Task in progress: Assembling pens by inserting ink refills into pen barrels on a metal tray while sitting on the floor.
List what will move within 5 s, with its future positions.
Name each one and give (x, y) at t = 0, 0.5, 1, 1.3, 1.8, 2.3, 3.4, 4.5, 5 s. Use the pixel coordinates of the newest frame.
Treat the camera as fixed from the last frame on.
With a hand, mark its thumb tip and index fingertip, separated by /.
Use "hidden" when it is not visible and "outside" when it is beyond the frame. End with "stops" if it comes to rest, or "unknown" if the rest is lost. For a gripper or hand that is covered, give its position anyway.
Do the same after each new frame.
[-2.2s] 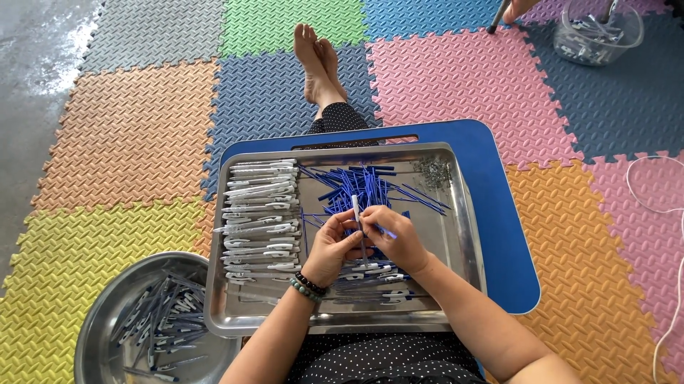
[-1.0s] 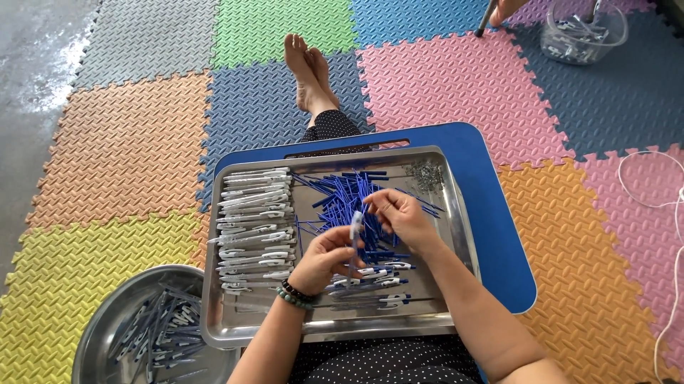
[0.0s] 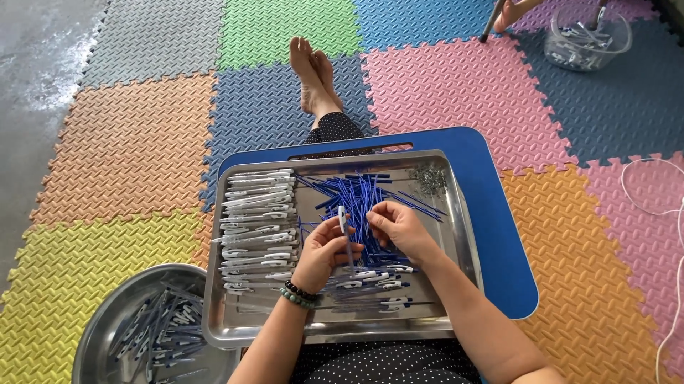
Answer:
white and clear pen barrel: (346, 235) (355, 242) (355, 242) (356, 242) (356, 241) (355, 238) (361, 258) (354, 270) (343, 263)
thin blue ink refill: (374, 199) (374, 210) (381, 212) (383, 215) (385, 227) (380, 229) hidden (381, 218) (396, 203)
left hand: (343, 238)/(344, 216) (352, 241)/(354, 219) (352, 241)/(353, 219) (353, 241)/(354, 219) (352, 241)/(353, 218) (353, 239)/(350, 219) (361, 256)/(368, 235) (356, 257)/(365, 235) (347, 246)/(358, 232)
right hand: (367, 214)/(369, 217) (359, 227)/(362, 218) (360, 229)/(363, 221) (357, 231)/(363, 223) (355, 233)/(364, 230) (354, 234)/(362, 231) (372, 210)/(371, 219) (391, 196)/(384, 200) (398, 193)/(389, 198)

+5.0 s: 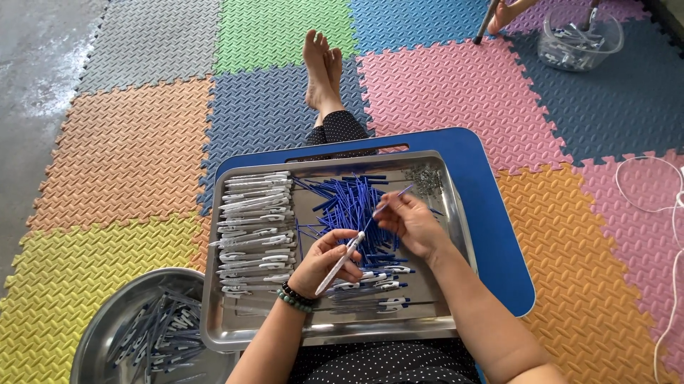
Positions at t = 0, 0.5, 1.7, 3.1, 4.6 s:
white and clear pen barrel: (340, 263) (339, 262) (256, 229) hidden hidden
white and clear pen barrel: hidden hidden (347, 279) (355, 276) (345, 235)
thin blue ink refill: (391, 202) (466, 171) (482, 180) (471, 173) (370, 232)
left hand: (343, 246)/(354, 232) (341, 245)/(352, 231) (264, 232)/(252, 210) (352, 279)/(351, 276) (344, 240)/(337, 224)
right hand: (393, 192)/(384, 196) (461, 166)/(456, 169) (479, 173)/(471, 175) (471, 170)/(455, 172) (346, 235)/(350, 231)

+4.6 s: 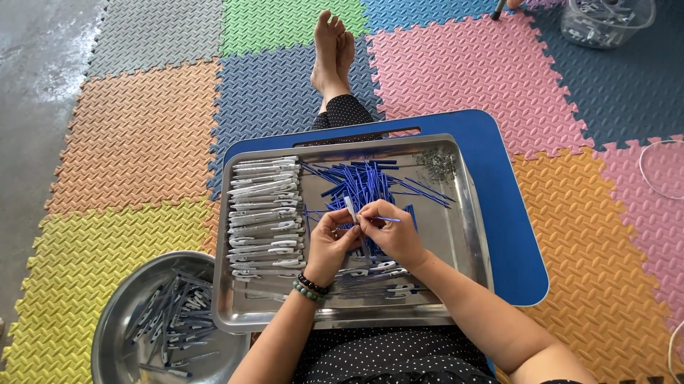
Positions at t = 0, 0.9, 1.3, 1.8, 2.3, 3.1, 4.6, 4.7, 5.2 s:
white and clear pen barrel: (356, 222) (352, 230) (366, 250) (362, 254) (340, 243) (336, 256) (308, 238) (312, 239) (319, 240)
thin blue ink refill: (382, 219) (372, 201) hidden hidden hidden (370, 209) hidden hidden (456, 147)
left hand: (356, 227)/(348, 211) (349, 230)/(349, 213) (365, 246)/(368, 229) (363, 248)/(363, 211) (339, 226)/(349, 219) (340, 234)/(348, 226) (307, 219)/(310, 207) (312, 220)/(316, 208) (318, 221)/(321, 209)
right hand: (357, 222)/(361, 217) (367, 220)/(375, 190) (372, 200)/(373, 210) (396, 185)/(389, 189) (371, 203)/(356, 211) (372, 208)/(375, 177) (355, 257)/(369, 254) (357, 259)/(368, 257) (438, 161)/(446, 162)

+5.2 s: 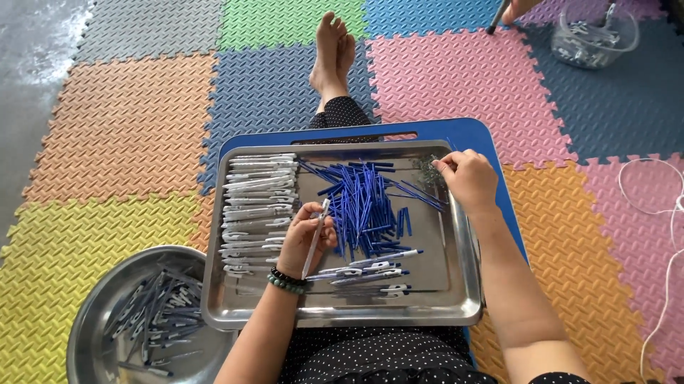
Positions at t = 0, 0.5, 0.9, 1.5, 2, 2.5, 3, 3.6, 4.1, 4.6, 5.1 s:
white and clear pen barrel: (315, 238) (274, 220) hidden hidden hidden hidden hidden hidden hidden hidden hidden
white and clear pen barrel: (385, 257) (385, 257) (385, 257) (396, 261) (393, 232) (357, 222) (362, 224) (360, 218) (353, 223) (370, 245) (365, 248)
thin blue ink refill: (453, 153) (469, 164) (459, 166) (444, 170) (431, 173) (393, 203) (393, 206) (385, 221) (383, 199) (390, 202) (397, 206)
left hand: (315, 219)/(319, 206) (274, 225)/(282, 217) (301, 231)/(305, 218) (407, 268)/(400, 258) (393, 228)/(397, 217) (351, 222)/(354, 203) (355, 223)/(357, 205) (353, 221)/(351, 204) (347, 220)/(349, 202) (366, 240)/(372, 222) (361, 239)/(366, 207)
right hand: (436, 165)/(443, 166) (457, 169)/(478, 140) (441, 160)/(430, 160) (412, 179)/(403, 188) (420, 176)/(415, 179) (367, 208)/(371, 205) (361, 215)/(368, 210) (359, 219)/(363, 215) (372, 218)/(379, 178) (378, 197)/(376, 208) (406, 184)/(400, 191)

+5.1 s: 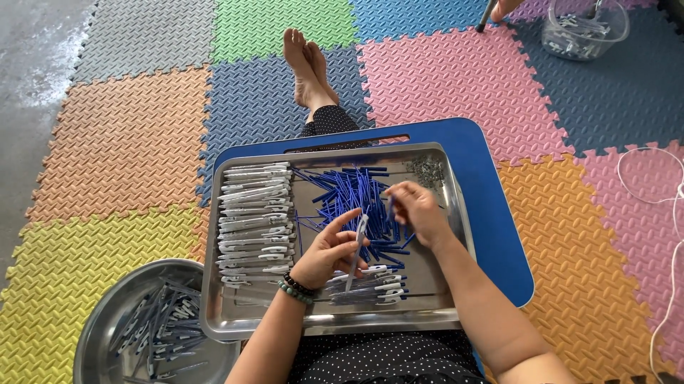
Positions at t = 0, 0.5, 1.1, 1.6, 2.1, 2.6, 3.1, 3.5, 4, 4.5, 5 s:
white and clear pen barrel: (356, 252) (347, 247) (338, 254) (332, 240) (327, 237) (324, 244) (267, 249) (264, 265) hidden hidden hidden
white and clear pen barrel: hidden hidden hidden hidden hidden hidden (363, 264) (363, 264) (369, 265) (353, 221) (353, 227)
thin blue ink refill: (389, 208) (379, 208) (368, 209) (367, 212) (372, 208) (458, 159) (474, 160) (475, 164) (475, 163) (392, 192) (382, 205)
left hand: (354, 243)/(359, 211) (345, 233)/(355, 221) (339, 238)/(349, 226) (334, 229)/(345, 225) (329, 225)/(339, 220) (330, 225)/(337, 216) (270, 255)/(277, 245) (278, 281)/(279, 263) (375, 272)/(378, 261) (357, 227)/(350, 204) (357, 232)/(348, 209)
right hand: (397, 186)/(391, 194) (368, 207)/(357, 214) (372, 208)/(362, 208) (373, 205)/(367, 208) (376, 201)/(374, 205) (453, 158)/(451, 160) (473, 155)/(471, 158) (478, 157)/(474, 160) (488, 160)/(468, 162) (373, 201)/(375, 199) (359, 217)/(365, 212)

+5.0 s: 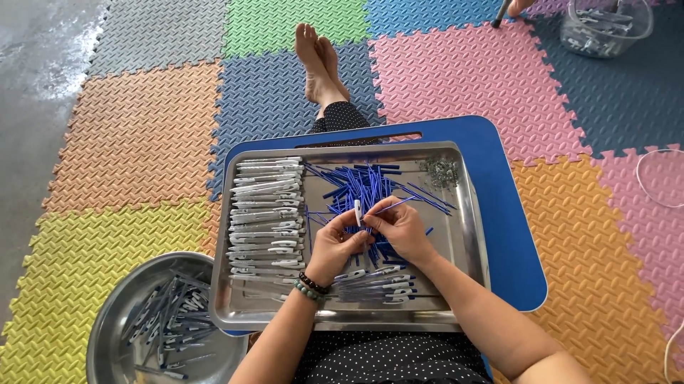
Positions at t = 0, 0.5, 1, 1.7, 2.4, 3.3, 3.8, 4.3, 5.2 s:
white and clear pen barrel: (360, 227) (360, 227) (358, 226) (368, 253) (360, 252) (358, 252) (353, 254) (350, 254) (345, 250)
thin blue ink refill: (390, 206) (391, 213) (393, 201) (386, 210) (380, 219) (384, 209) (386, 203) (389, 201) (480, 165)
left hand: (364, 233)/(356, 209) (363, 230)/(354, 211) (360, 229)/(354, 210) (368, 250)/(372, 231) (361, 244)/(366, 230) (354, 239)/(364, 249) (351, 241)/(356, 255) (351, 241)/(354, 256) (347, 239)/(356, 241)
right hand: (366, 217)/(372, 213) (363, 220)/(369, 218) (375, 211)/(383, 188) (378, 203)/(380, 215) (385, 199)/(378, 198) (372, 213)/(367, 214) (399, 187)/(391, 182) (389, 198)/(379, 196) (485, 160)/(480, 155)

